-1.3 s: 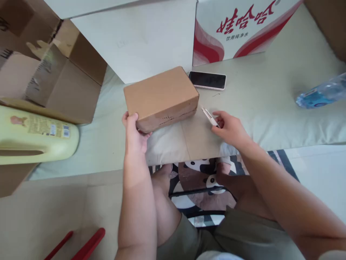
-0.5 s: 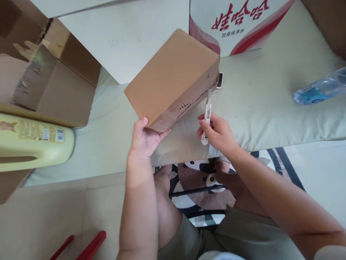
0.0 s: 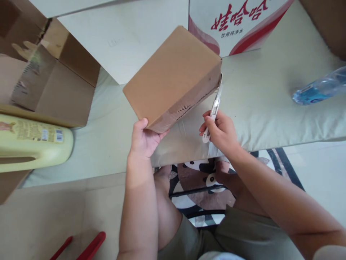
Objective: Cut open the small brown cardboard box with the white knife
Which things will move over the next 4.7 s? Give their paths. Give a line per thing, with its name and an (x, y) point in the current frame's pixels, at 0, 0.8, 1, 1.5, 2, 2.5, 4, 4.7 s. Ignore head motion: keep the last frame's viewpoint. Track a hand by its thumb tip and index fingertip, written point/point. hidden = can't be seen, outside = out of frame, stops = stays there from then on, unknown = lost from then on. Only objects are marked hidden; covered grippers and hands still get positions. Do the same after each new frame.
small brown cardboard box: (174, 79) (189, 78) (189, 76) (187, 71) (174, 72) (172, 73) (171, 78) (160, 74)
white utility knife: (214, 113) (197, 130) (194, 135) (186, 142) (185, 138) (184, 135) (178, 133) (174, 145)
left hand: (146, 116)/(153, 109) (161, 116)/(157, 101) unknown
right hand: (204, 116)/(203, 119) (190, 131)/(191, 135) (186, 135)/(187, 138) (181, 146)/(183, 148) (181, 144)/(183, 147) (181, 141)/(176, 125) (177, 145)/(178, 124) (176, 157)/(171, 136)

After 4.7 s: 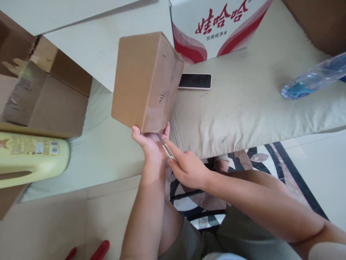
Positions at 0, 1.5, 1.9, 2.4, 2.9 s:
small brown cardboard box: (147, 82) (152, 114) (164, 114) (173, 111) (175, 105)
left hand: (130, 124)/(144, 113) (106, 130)/(126, 127) (141, 142)/(135, 129) (157, 130)/(142, 124) (150, 132)/(143, 127)
right hand: (170, 161)/(164, 140) (190, 125)/(189, 106) (185, 127)/(195, 105) (192, 123)/(203, 104) (197, 118)/(211, 96)

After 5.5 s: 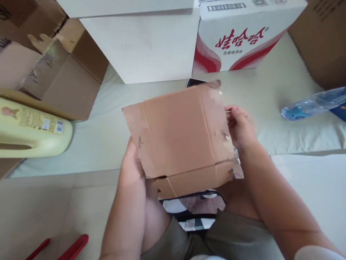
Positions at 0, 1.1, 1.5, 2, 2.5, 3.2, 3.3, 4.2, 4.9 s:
small brown cardboard box: (181, 141) outside hidden hidden hidden hidden hidden hidden hidden
brown cardboard box with notched flaps: (49, 79) (49, 79) (49, 79) (49, 79) (76, 82) (166, 122) (161, 123) (161, 129) (165, 136)
left hand: (136, 124)/(151, 130) (129, 115)/(139, 118) (126, 115)/(136, 116) (92, 134)/(92, 137) (57, 158)/(61, 160) unknown
right hand: (231, 107)/(222, 112) outside (304, 41)/(305, 38) (91, 112)/(72, 94) (79, 113)/(80, 101) (186, 157)/(199, 129) (189, 144)/(201, 135) (205, 131)/(222, 106) (211, 134)/(201, 116)

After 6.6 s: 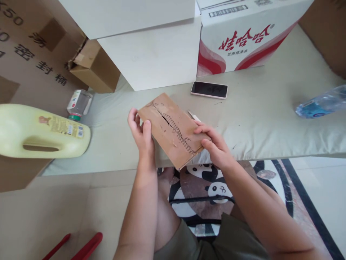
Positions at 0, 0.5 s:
white utility knife: (195, 117) (201, 124)
left hand: (148, 123)/(136, 110) (149, 121)/(145, 113)
right hand: (200, 141)/(193, 135) (208, 131)/(207, 124)

